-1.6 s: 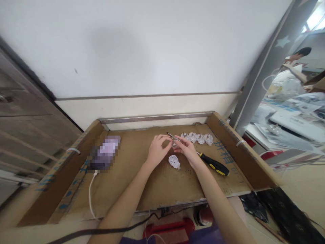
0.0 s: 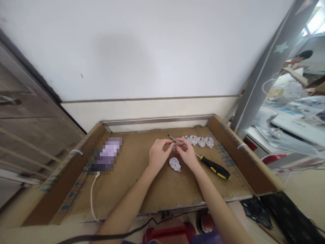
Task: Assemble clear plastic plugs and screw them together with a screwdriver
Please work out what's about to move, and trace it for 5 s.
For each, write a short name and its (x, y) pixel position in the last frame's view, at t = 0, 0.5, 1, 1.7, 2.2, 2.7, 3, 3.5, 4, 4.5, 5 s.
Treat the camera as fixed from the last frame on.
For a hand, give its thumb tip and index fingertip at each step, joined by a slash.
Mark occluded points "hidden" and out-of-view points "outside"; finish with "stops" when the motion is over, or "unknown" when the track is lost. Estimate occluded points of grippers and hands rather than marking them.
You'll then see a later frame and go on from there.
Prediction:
clear plastic plug shell: (175, 146) (175, 147) (175, 145) (175, 146) (175, 146) (175, 147) (176, 143) (168, 149) (171, 149) (176, 142) (177, 143)
left hand: (172, 144)/(172, 144) (173, 145)/(173, 144) (171, 143)/(173, 141) (171, 144)/(175, 140) (173, 144)/(174, 141) (173, 144)/(174, 142) (171, 142)/(172, 140) (165, 141)/(167, 141) (167, 145)/(169, 144) (165, 140)/(167, 138) (169, 144)/(174, 143)
right hand: (176, 143)/(175, 141) (175, 144)/(174, 143) (176, 143)/(175, 142) (175, 144)/(173, 142) (175, 144)/(173, 143) (175, 144)/(173, 143) (177, 141)/(176, 139) (175, 144)/(174, 142) (171, 150)/(172, 145) (177, 142)/(177, 139) (177, 141)/(176, 138)

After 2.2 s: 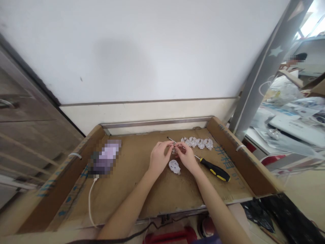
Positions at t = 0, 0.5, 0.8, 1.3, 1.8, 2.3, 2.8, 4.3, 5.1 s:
clear plastic plug shell: (174, 148) (175, 149) (175, 145) (167, 152) (170, 152) (176, 144) (177, 145) (184, 144) (173, 153)
white round plug base: (175, 167) (175, 167) (175, 167) (175, 167) (175, 167) (175, 167) (175, 167) (174, 166) (171, 153)
left hand: (172, 147)/(173, 143) (173, 146)/(174, 144) (171, 145)/(172, 142) (165, 143)/(167, 143) (167, 147)/(169, 147) (165, 142)/(167, 141) (169, 147)/(173, 145) (181, 174)/(176, 161) (174, 161)/(173, 141)
right hand: (175, 146)/(173, 145) (175, 146)/(173, 145) (177, 143)/(176, 141) (174, 146)/(174, 144) (171, 152)/(171, 148) (176, 144)/(176, 141) (176, 144)/(175, 140) (186, 140)/(183, 139) (174, 148)/(174, 146)

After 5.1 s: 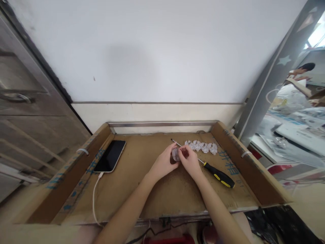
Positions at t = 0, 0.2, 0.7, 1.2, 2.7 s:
clear plastic plug shell: (177, 155) (176, 154) (175, 150) (175, 152) (155, 145)
white round plug base: (175, 155) (174, 154) (174, 146) (175, 146) (156, 142)
left hand: (177, 163)/(177, 143) (177, 162)/(177, 142) (174, 149)/(174, 143) (174, 148)/(174, 147) (153, 140)/(154, 140)

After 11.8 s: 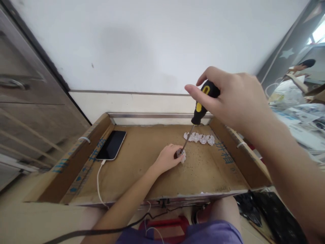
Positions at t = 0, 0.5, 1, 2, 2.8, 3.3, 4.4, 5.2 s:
black and yellow screwdriver: (200, 112) (193, 110) (188, 115) (196, 116) (200, 115) (197, 109) (195, 110) (198, 112)
left hand: (184, 156)/(185, 150) (183, 154)/(185, 152) (183, 151)/(182, 150) (183, 156)/(184, 150) (186, 163)/(186, 148) (187, 165)/(186, 148) (187, 163)/(186, 148) (187, 161)/(185, 148)
right hand: (193, 88)/(197, 87) (187, 95)/(182, 85) (183, 109)/(170, 89) (191, 107)/(186, 89) (197, 105)/(185, 92) (191, 93)/(188, 85) (190, 104)/(187, 87) (194, 104)/(193, 90)

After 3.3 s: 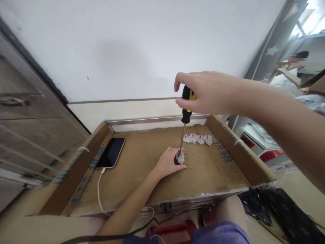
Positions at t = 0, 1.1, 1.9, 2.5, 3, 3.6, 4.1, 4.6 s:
black and yellow screwdriver: (187, 113) (185, 114) (188, 115) (187, 119) (188, 116) (190, 116) (189, 117) (188, 120)
left hand: (186, 168)/(184, 150) (186, 166)/(185, 150) (186, 164)/(184, 150) (186, 165)/(183, 149) (186, 166)/(184, 150) (186, 166)/(184, 150) (183, 159)/(182, 151) (182, 157)/(183, 151)
right hand: (179, 99)/(177, 90) (179, 109)/(176, 92) (182, 109)/(181, 95) (183, 113)/(180, 96) (181, 108)/(184, 92) (183, 109)/(187, 97) (184, 111)/(183, 96) (186, 114)/(180, 102)

